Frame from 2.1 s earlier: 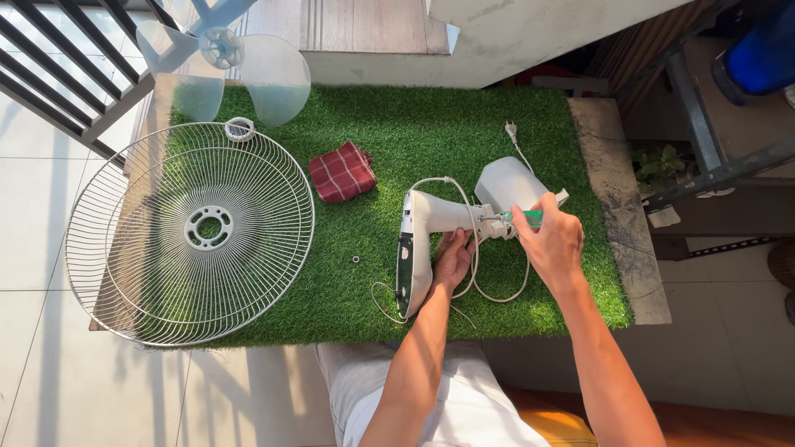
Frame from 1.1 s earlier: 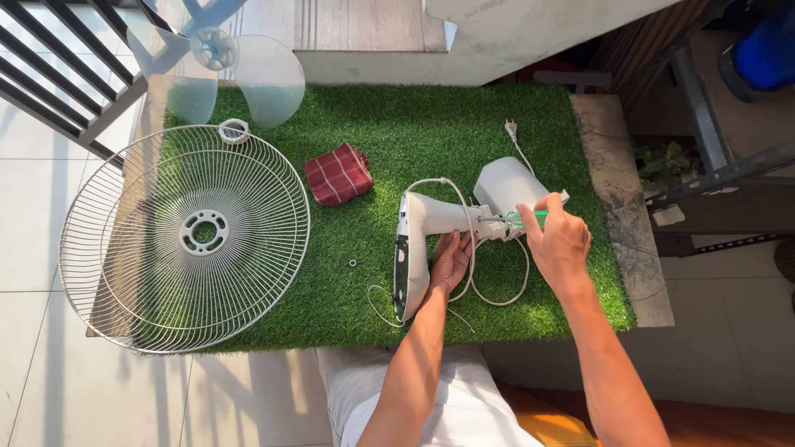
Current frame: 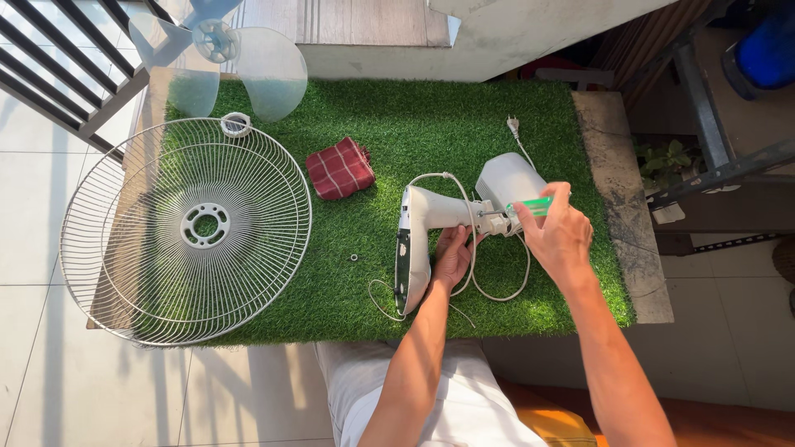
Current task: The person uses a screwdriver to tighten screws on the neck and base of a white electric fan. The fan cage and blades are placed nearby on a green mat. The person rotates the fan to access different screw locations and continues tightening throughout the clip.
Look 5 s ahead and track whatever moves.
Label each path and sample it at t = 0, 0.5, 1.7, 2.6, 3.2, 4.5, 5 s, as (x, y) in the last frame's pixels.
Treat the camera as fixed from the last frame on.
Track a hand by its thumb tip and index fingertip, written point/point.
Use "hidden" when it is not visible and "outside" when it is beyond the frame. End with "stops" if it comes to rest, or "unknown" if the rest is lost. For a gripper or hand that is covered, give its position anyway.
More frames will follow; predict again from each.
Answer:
white electric fan body: (460, 212) (459, 211) (436, 211) (432, 217) stops
green-handled screwdriver: (515, 209) (512, 210) (495, 204) (486, 227) stops
left hand: (461, 229)/(461, 218) (462, 226)/(462, 217) (449, 210)/(438, 207) (440, 218)/(436, 213) stops
right hand: (517, 206)/(545, 192) (515, 203)/(533, 197) (500, 207)/(513, 190) (481, 225)/(502, 221) (481, 227)/(497, 217) (479, 225)/(499, 207) (491, 233)/(500, 212)

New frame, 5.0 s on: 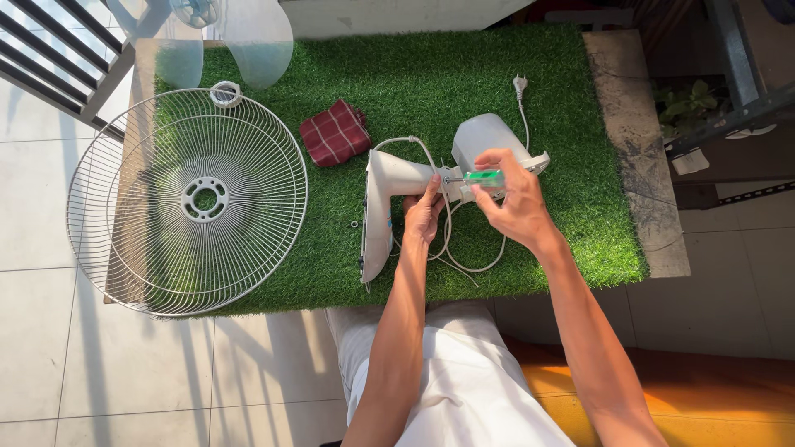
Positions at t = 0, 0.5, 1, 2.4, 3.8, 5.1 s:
white electric fan body: (426, 178) (424, 178) (423, 177) (447, 176) (424, 183) (425, 170)
green-handled screwdriver: (472, 178) (466, 172) (464, 173) (500, 214) (461, 169) (468, 118)
left hand: (436, 179)/(434, 175) (434, 180)/(436, 176) (434, 176)/(436, 175) (461, 189)/(454, 181) (440, 191)/(439, 186) (432, 182)/(438, 178)
right hand: (474, 185)/(482, 162) (459, 168)/(477, 160) (459, 169)/(478, 161) (514, 224)/(516, 217) (460, 163)/(479, 169) (458, 106)/(481, 94)

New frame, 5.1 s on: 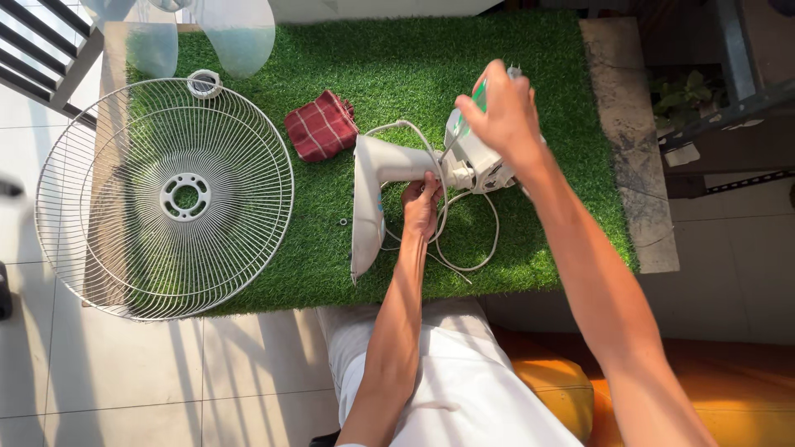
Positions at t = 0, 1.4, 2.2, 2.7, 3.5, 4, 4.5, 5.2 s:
white electric fan body: (422, 164) (448, 89) (417, 118) (450, 123) (438, 85) (428, 92) (472, 87) (502, 94)
green-handled screwdriver: (470, 112) (526, 39) (485, 125) (492, 141) (508, 15) (496, 1) (580, 77) (578, 121)
left hand: (430, 175)/(434, 171) (446, 82)/(425, 77) (418, 137)/(394, 106) (430, 150)/(427, 118) (440, 149)/(443, 108) (425, 158)/(425, 121) (471, 149)/(470, 124) (493, 158)/(496, 130)
right hand: (460, 99)/(484, 86) outside (513, 103)/(517, 108) (505, 125)/(502, 126) outside outside (606, 44)/(649, 1) (601, 56)/(597, 49)

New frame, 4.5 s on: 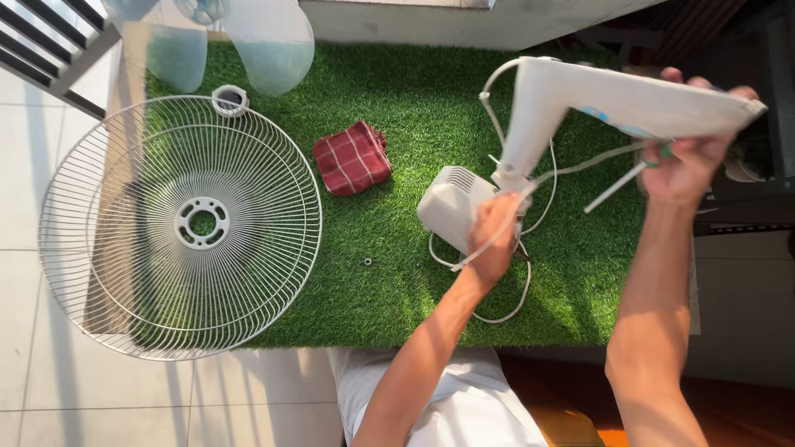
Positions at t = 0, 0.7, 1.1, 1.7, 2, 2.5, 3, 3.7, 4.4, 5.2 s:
white electric fan body: (522, 155) (549, 161) (543, 165) (526, 171) (523, 174) (485, 189) (477, 184) (475, 186) (473, 169) (479, 197)
green-handled screwdriver: (643, 165) (626, 198) (564, 206) (555, 189) (550, 195) (516, 211) (512, 214) (531, 232) (514, 212) (517, 244)
left hand: (511, 216)/(516, 194) (534, 229)/(543, 204) (529, 233)/(537, 214) (508, 237)/(517, 220) (487, 215)/(486, 207) (461, 202)/(457, 196) (441, 198)/(434, 190) (463, 210)/(459, 208) (465, 198)/(462, 194) (468, 231)/(463, 224)
right hand: (680, 140)/(733, 102) (663, 139)/(655, 125) (543, 173)/(545, 183) (527, 182)/(532, 177) (519, 189)/(529, 188) (475, 203)/(497, 195) (475, 205)/(493, 197) (513, 228)/(503, 212) (483, 201)/(483, 174) (488, 241)/(496, 200)

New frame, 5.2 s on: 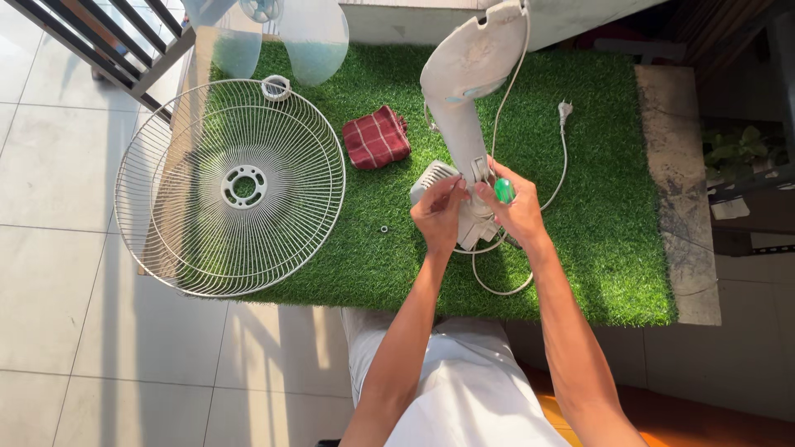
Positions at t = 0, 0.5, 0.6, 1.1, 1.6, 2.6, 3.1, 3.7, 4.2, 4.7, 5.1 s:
white electric fan body: (470, 153) (455, 171) (444, 173) (396, 212) (421, 193) (426, 191) (432, 185) (491, 145) (500, 149) (490, 154) (489, 154)
green-handled screwdriver: (503, 195) (484, 214) (477, 222) (458, 259) (558, 217) (521, 203) (529, 183) (555, 208) (554, 220) (559, 206) (558, 204)
left hand: (461, 185)/(457, 178) (455, 203)/(444, 195) (448, 205)/(435, 198) (407, 223)/(387, 212) (433, 205)/(410, 186) (444, 206)/(420, 188) (453, 206)/(414, 180) (485, 186)/(468, 141) (490, 194)/(477, 154) (485, 188)/(470, 148) (485, 192)/(468, 163)
right hand: (476, 188)/(486, 158) (463, 204)/(474, 174) (456, 213)/(467, 187) (429, 249)/(424, 225) (601, 190)/(573, 210) (569, 182)/(555, 201) (571, 173)/(568, 166) (565, 225)/(563, 198) (560, 231)/(561, 217) (574, 220)/(583, 203) (566, 213)/(574, 198)

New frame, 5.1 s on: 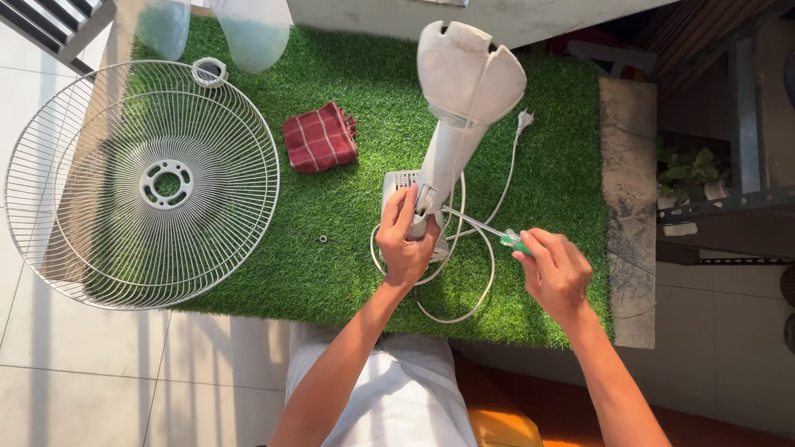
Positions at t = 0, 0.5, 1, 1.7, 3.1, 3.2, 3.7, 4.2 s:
green-handled screwdriver: (507, 237) (505, 232) (500, 245) (504, 245) (497, 246) (496, 244) (488, 256) (499, 243)
left hand: (432, 216)/(414, 185) (431, 213)/(412, 185) (431, 213)/(414, 184) (434, 216)/(422, 171) (440, 193)/(422, 165) (439, 193)/(420, 165) (429, 196)/(414, 169) (425, 204)/(407, 180)
right hand: (515, 246)/(524, 233) (508, 247)/(518, 228) (512, 251)/(502, 251) (512, 259)/(519, 243) (504, 261)/(512, 242) (504, 262)/(509, 244) (504, 260)/(488, 266) (506, 259)/(510, 236)

